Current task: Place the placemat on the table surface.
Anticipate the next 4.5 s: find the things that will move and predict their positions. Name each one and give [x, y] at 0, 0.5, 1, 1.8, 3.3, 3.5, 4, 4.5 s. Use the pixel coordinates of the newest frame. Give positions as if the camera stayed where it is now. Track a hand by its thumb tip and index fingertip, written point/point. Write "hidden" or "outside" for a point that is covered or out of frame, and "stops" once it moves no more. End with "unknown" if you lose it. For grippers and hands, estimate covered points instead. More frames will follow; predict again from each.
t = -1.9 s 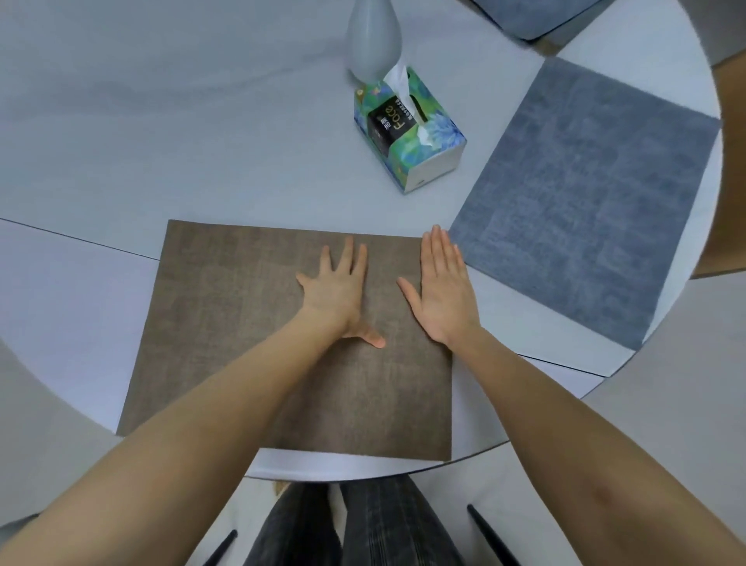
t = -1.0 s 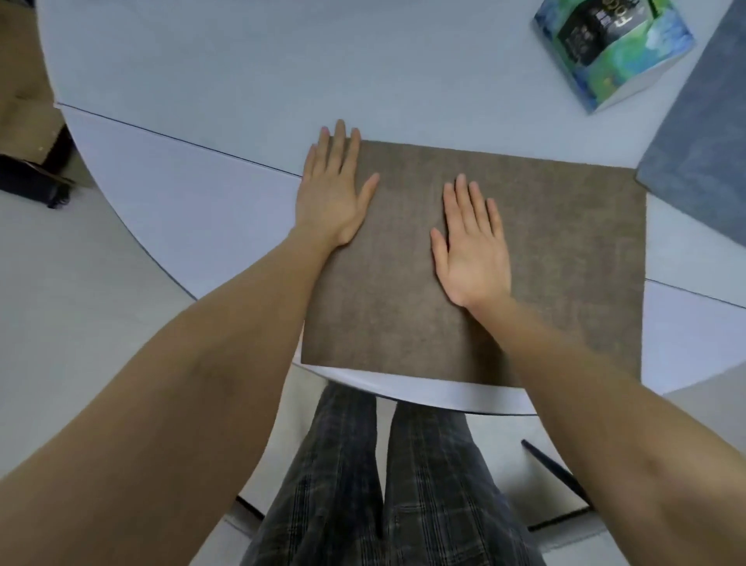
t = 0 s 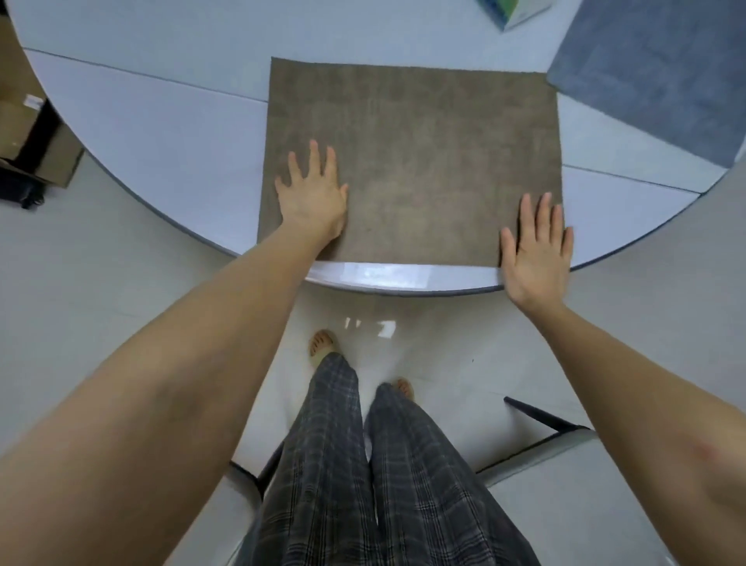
gray placemat: outside outside outside outside outside outside [276, 47] [107, 99]
left hand: [343, 186]/[325, 153] [613, 85]/[586, 75] outside outside outside outside outside outside
right hand: [506, 231]/[528, 198] outside/[744, 150] outside outside unknown

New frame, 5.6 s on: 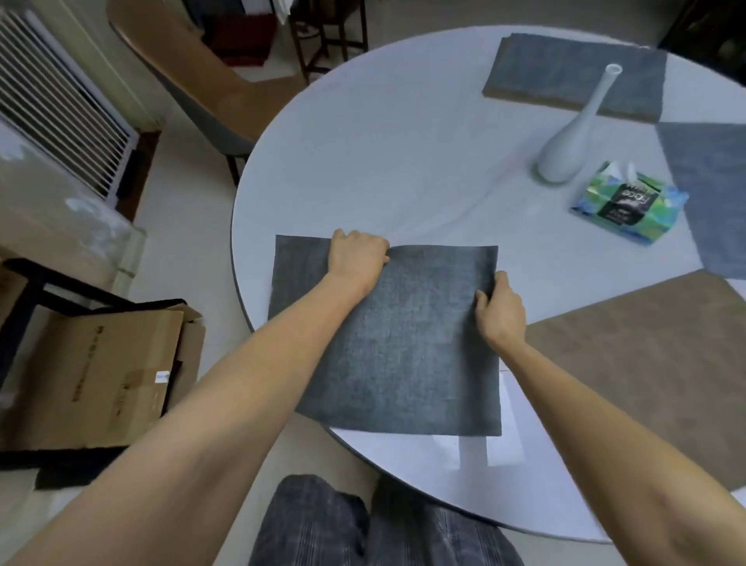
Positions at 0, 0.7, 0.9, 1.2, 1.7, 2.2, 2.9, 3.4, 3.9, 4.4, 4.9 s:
gray placemat: [387, 335] [387, 322] [381, 315] [371, 320] [366, 328] [371, 325] [369, 326] [367, 327] [367, 324] stops
left hand: [384, 248]/[376, 253] [433, 260]/[442, 239] [414, 339]/[432, 281] [397, 379]/[413, 310] [392, 411]/[408, 336] [392, 407]/[413, 333] [389, 408]/[411, 335] [388, 408]/[409, 335] [387, 407]/[409, 334] [381, 351]/[390, 320] [374, 347]/[389, 322]
right hand: [484, 293]/[493, 289] [471, 371]/[504, 365] [466, 375]/[493, 383] [455, 394]/[473, 397] [455, 419]/[470, 409] [458, 419]/[472, 409] [453, 422]/[466, 414] [453, 421]/[467, 412] [452, 419]/[468, 410] [426, 394]/[453, 379] [412, 420]/[449, 404]

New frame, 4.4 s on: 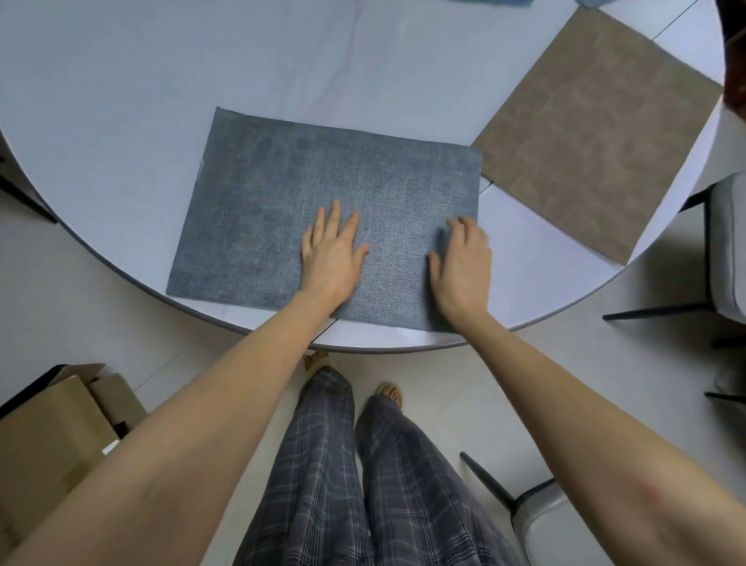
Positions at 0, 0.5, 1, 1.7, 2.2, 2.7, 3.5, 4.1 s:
gray placemat: [333, 219] [333, 219] [333, 219] [333, 219] [333, 219] [333, 219] [333, 219] [351, 231]
left hand: [365, 242]/[353, 206] [356, 244]/[353, 209] [380, 174]/[378, 131] [383, 170]/[380, 134] [337, 175]/[345, 144] [266, 142]/[244, 110] [236, 94]/[227, 114] [237, 106]/[224, 106]
right hand: [436, 252]/[452, 222] [439, 283]/[458, 249] [416, 175]/[436, 144] [440, 170]/[470, 150] [343, 189]/[360, 164] [324, 183]/[346, 153] [266, 161]/[291, 133] [266, 161]/[291, 133]

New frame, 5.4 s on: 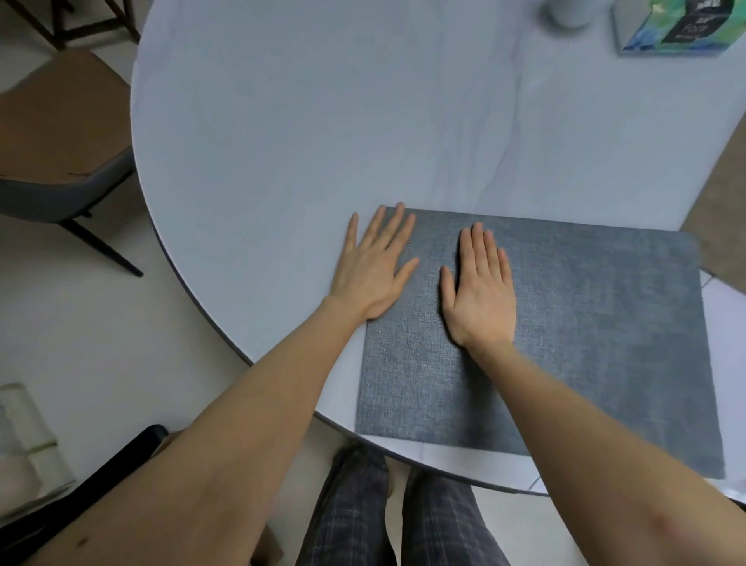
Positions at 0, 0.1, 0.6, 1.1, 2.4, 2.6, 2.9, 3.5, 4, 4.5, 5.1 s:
left hand: [417, 259]/[413, 215] [398, 236]/[382, 195] [429, 393]/[412, 346] [302, 388]/[284, 356] outside outside outside outside outside outside outside
right hand: [448, 267]/[470, 230] [450, 265]/[471, 229] [453, 339]/[470, 300] [454, 367]/[470, 323] outside outside outside outside outside outside outside

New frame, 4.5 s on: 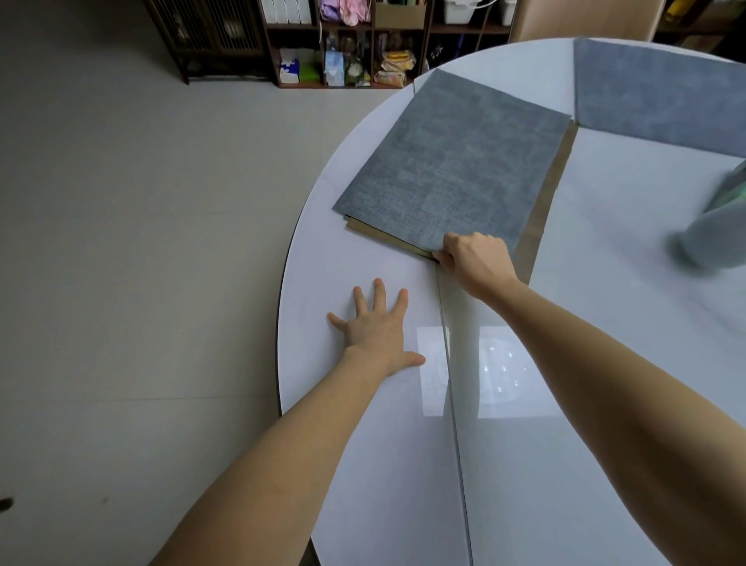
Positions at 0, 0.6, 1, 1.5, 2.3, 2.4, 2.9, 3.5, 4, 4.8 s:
gray placemat: [458, 169] [463, 173] [478, 249] [605, 508] outside outside outside outside outside outside
left hand: [424, 357]/[403, 286] [415, 349]/[399, 288] [447, 353]/[450, 336] outside outside outside outside outside outside outside
right hand: [443, 248]/[458, 253] [468, 252]/[455, 244] [577, 360]/[537, 340] outside outside outside outside outside outside outside

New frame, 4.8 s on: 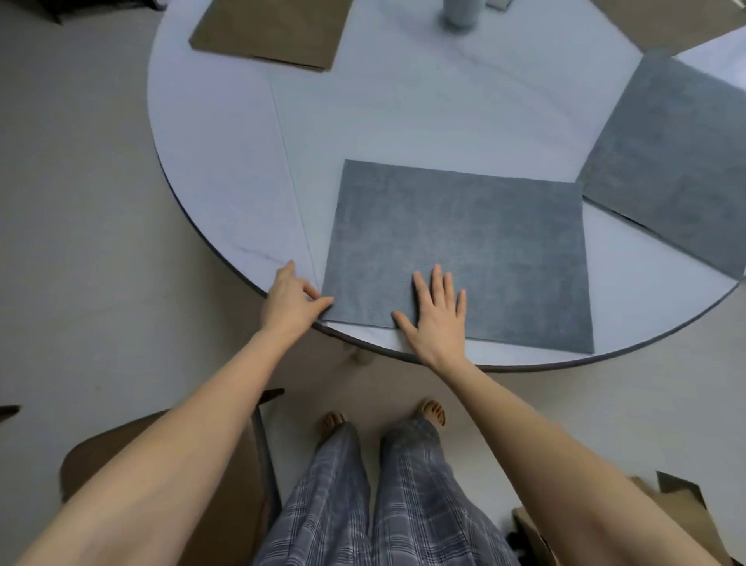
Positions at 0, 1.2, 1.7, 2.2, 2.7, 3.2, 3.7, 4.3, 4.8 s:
left hand: [330, 298]/[319, 299] [449, 265]/[442, 233] [474, 233]/[448, 212] [492, 230]/[470, 187] [419, 188]/[419, 166] [396, 206]/[384, 172] [350, 281]/[347, 246] [232, 129]/[229, 125] [128, 9]/outside
right hand: [396, 309]/[419, 272] [490, 277]/[506, 248] [563, 263]/[584, 238] [538, 202]/[567, 179] [429, 228]/[446, 207] [425, 231]/[447, 206] [426, 232]/[446, 206] [370, 120]/[367, 131] [262, 26]/[270, 33]

